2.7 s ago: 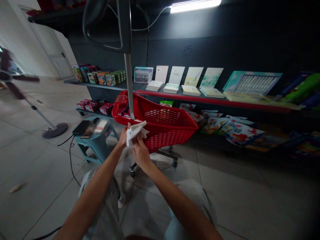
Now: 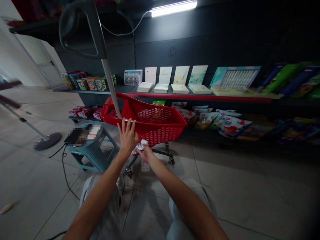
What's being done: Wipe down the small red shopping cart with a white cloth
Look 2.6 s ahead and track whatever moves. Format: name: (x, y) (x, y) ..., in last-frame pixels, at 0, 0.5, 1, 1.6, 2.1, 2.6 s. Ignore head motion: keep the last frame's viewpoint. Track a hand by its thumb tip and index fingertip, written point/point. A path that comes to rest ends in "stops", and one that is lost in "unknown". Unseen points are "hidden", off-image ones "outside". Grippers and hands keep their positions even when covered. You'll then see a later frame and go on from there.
small red shopping cart: (146, 124) (145, 128) (145, 126) (145, 127) (142, 129) (142, 130)
white cloth: hidden (180, 135) (174, 137) (166, 140) (164, 128) (168, 131)
left hand: (135, 133)/(135, 121) (133, 135)/(135, 122) (135, 134)/(135, 122) (133, 135)/(134, 123) (132, 137)/(132, 126) (128, 139)/(129, 126)

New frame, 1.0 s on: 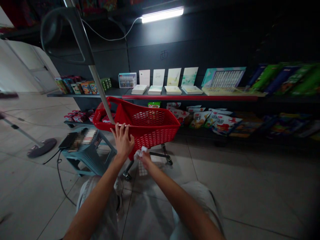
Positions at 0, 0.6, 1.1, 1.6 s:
white cloth: (169, 138) (162, 141) (159, 129) (163, 131)
left hand: (130, 136)/(130, 125) (128, 138)/(128, 125) (127, 139)/(126, 128) (124, 142)/(123, 128)

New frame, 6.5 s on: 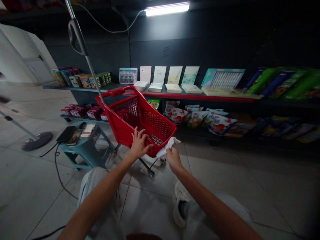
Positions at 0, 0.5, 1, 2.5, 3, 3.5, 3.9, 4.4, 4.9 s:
small red shopping cart: (138, 125) (139, 122) (139, 122) (139, 124) (139, 125) (139, 124) (140, 125) (140, 128) (145, 131)
white cloth: (168, 146) (167, 144) (159, 150) (179, 134) (164, 156) (168, 132) (171, 132) (172, 132) (169, 134)
left hand: (152, 144)/(149, 138) (152, 141)/(150, 136) (153, 141)/(150, 135) (147, 147)/(149, 139) (148, 147)/(149, 138) (149, 146)/(149, 139) (149, 146)/(148, 140) (143, 147)/(143, 143) (139, 142)/(140, 146)
right hand: (166, 146)/(163, 146) (161, 148)/(161, 143) (158, 148)/(161, 144) (172, 138)/(170, 136) (163, 153)/(164, 149) (171, 143)/(167, 134) (174, 141)/(172, 132) stops

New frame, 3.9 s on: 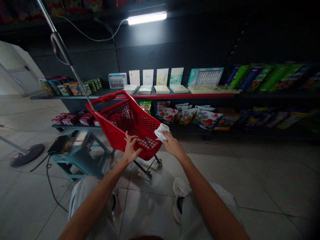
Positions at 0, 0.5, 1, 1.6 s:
small red shopping cart: (131, 129) (132, 131) (137, 133) (145, 139)
left hand: (141, 148)/(140, 142) (136, 149)/(136, 146) (131, 145)/(133, 149) (128, 143)/(128, 153)

